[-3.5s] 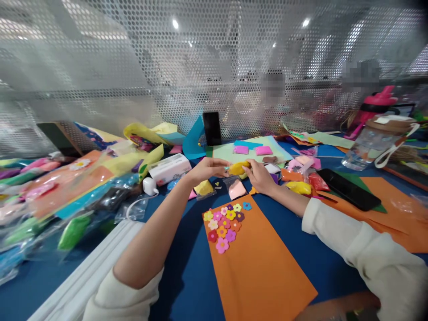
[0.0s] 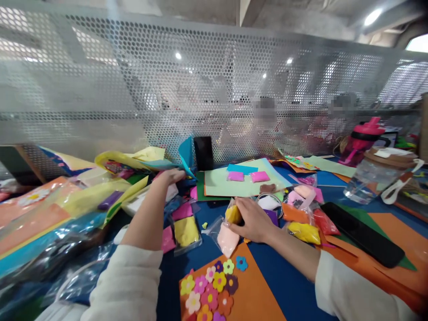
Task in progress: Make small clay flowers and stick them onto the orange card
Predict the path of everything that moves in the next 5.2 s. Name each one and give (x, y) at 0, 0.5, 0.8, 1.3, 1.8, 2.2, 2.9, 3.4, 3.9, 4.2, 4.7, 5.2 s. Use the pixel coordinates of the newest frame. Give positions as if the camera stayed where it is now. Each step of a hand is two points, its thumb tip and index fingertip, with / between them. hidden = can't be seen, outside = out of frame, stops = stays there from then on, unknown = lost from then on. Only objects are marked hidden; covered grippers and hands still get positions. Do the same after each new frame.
yellow clay packet: (233, 213) (233, 214) (232, 213) (231, 210) (236, 210) (233, 205) (234, 203) (234, 205) (233, 208) (231, 208) (231, 207) hidden
pink clay packet: hidden hidden hidden (162, 143) (213, 210) (226, 221) (225, 217) (229, 216) (229, 225) (230, 233) (227, 223) (227, 215)
right hand: (227, 222)/(231, 208) (227, 223)/(230, 206) (226, 223)/(231, 208) (227, 219)/(228, 194) (226, 224)/(229, 191) (230, 220)/(227, 214) (233, 219)/(223, 206) (236, 213)/(225, 210) (231, 228)/(222, 209) (226, 248)/(222, 215) (224, 238)/(226, 214) (228, 224)/(226, 208)

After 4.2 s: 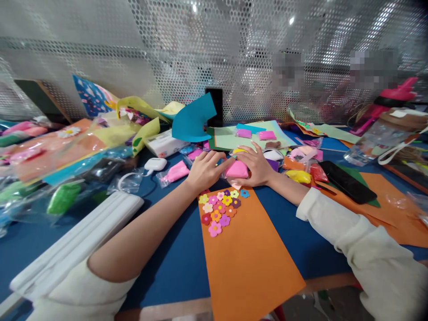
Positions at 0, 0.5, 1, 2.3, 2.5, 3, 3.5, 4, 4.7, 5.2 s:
yellow clay packet: (239, 152) (239, 152) hidden hidden hidden (239, 150) (241, 151) hidden hidden (248, 157)
pink clay packet: (237, 170) (234, 164) (235, 159) (235, 160) (235, 160) (238, 158) (238, 157) (235, 156) (234, 157) (238, 152)
left hand: (224, 164)/(232, 160) (216, 159)/(221, 150) (222, 163)/(225, 161) (228, 168)/(228, 165) (227, 168)/(228, 164) (227, 167)/(226, 166) (225, 167)/(224, 167) (225, 166)/(224, 166) (217, 157)/(218, 155) (229, 188)/(227, 186)
right hand: (233, 180)/(231, 158) (232, 173)/(234, 158) (235, 165)/(234, 154) (238, 164)/(233, 152) (238, 164)/(232, 153) (241, 164)/(235, 147) (241, 164)/(239, 154) (239, 163)/(237, 152) (240, 163)/(236, 151) (246, 155)/(244, 145)

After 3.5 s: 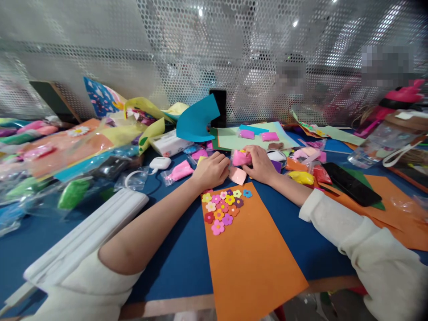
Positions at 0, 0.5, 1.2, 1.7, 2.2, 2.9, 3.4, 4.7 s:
orange card with clay flowers: (247, 245) (247, 245) (247, 245) (247, 245) (247, 245) (242, 233) (240, 231) (243, 221)
yellow clay packet: (244, 152) hidden hidden (251, 158) stops
small blue clay flower: (247, 193) (247, 193) (247, 193) (247, 193) (247, 193) (243, 186) (242, 184) (245, 177)
left hand: (228, 167)/(227, 167) (228, 166)/(227, 166) (221, 157)/(222, 155) (232, 187)/(230, 186) (233, 179)/(229, 181) (278, 218)/(287, 211) (230, 179)/(229, 175) (230, 172)/(231, 168)
right hand: (244, 164)/(242, 154) (242, 163)/(240, 152) (243, 163)/(239, 152) (249, 156)/(247, 146) (254, 170)/(248, 167) (283, 137)/(264, 148) (266, 155)/(266, 166) (246, 182)/(245, 172)

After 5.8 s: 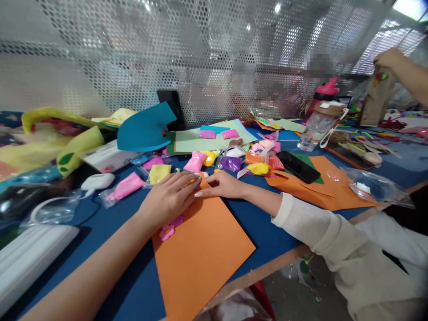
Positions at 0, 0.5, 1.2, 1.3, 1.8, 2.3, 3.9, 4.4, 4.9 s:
orange card with clay flowers: (199, 238) (200, 237) (203, 239) (204, 239) (208, 237) (210, 240) (209, 239) (207, 239) (208, 251)
left hand: (198, 189)/(200, 183) (200, 189)/(197, 181) (198, 188)/(197, 184) (198, 189)/(196, 185) (202, 189)/(196, 183) (198, 186)/(196, 186) (199, 188)/(194, 191) (183, 181)/(186, 178) (192, 187)/(191, 188)
right hand: (195, 198)/(217, 187) (197, 199)/(214, 191) (199, 197)/(202, 196) (199, 198)/(204, 197) (199, 182)/(202, 191) (199, 184)/(200, 191) (197, 184)/(200, 191) (199, 187)/(201, 190) (198, 191)/(200, 195)

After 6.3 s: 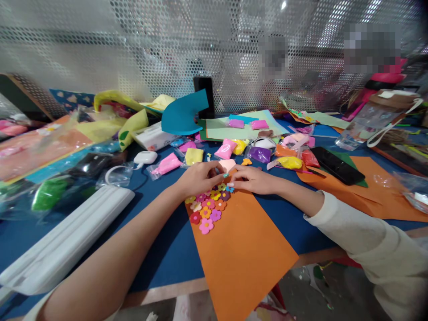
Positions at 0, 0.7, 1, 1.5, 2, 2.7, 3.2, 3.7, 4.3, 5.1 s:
orange card with clay flowers: (236, 239) (236, 239) (236, 239) (236, 246) (236, 249) (236, 227) (240, 229) (244, 222) (241, 204) (238, 180)
small blue clay flower: (230, 188) (231, 188) (231, 188) (231, 190) (232, 191) (227, 181) (228, 179) (229, 177) (236, 165) (250, 148)
left hand: (226, 175)/(223, 175) (227, 180)/(223, 175) (227, 179)/(224, 176) (225, 184)/(223, 177) (229, 182)/(222, 180) (231, 184)/(224, 175) (235, 184)/(225, 173) (232, 169)/(214, 179) (222, 175)/(215, 172) (222, 165)/(219, 166)
right hand: (230, 184)/(235, 190) (232, 185)/(233, 189) (232, 185)/(229, 181) (233, 185)/(227, 178) (231, 176)/(226, 167) (228, 178)/(234, 181) (227, 183)/(239, 187) (228, 182)/(235, 184) (232, 164)/(235, 168) (240, 154)/(242, 147)

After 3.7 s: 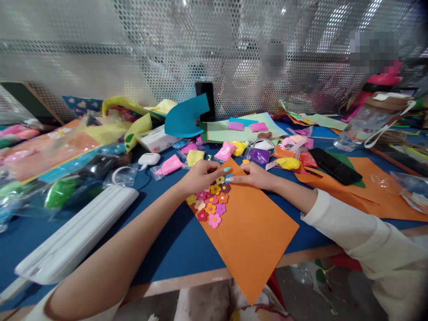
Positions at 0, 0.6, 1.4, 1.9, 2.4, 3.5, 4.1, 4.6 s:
orange card with clay flowers: (242, 220) (240, 203) (236, 180) (234, 188) (230, 188) (225, 190) (224, 190) (221, 188)
small blue clay flower: (229, 177) (235, 165) (248, 149) (242, 154) (240, 157) (242, 160) (240, 160) (238, 159)
left hand: (231, 169)/(214, 179) (222, 175)/(215, 173) (222, 165)/(219, 166) (223, 164)/(217, 165) (224, 162)/(218, 155) (224, 164)/(220, 158) (223, 163)/(217, 159) (219, 161)/(213, 162)
right hand: (228, 182)/(234, 184) (231, 165)/(234, 168) (239, 155)/(241, 149) (240, 153)/(240, 153) (239, 155)/(237, 156) (241, 157)/(237, 158) (239, 157)/(237, 157) (240, 150)/(239, 160)

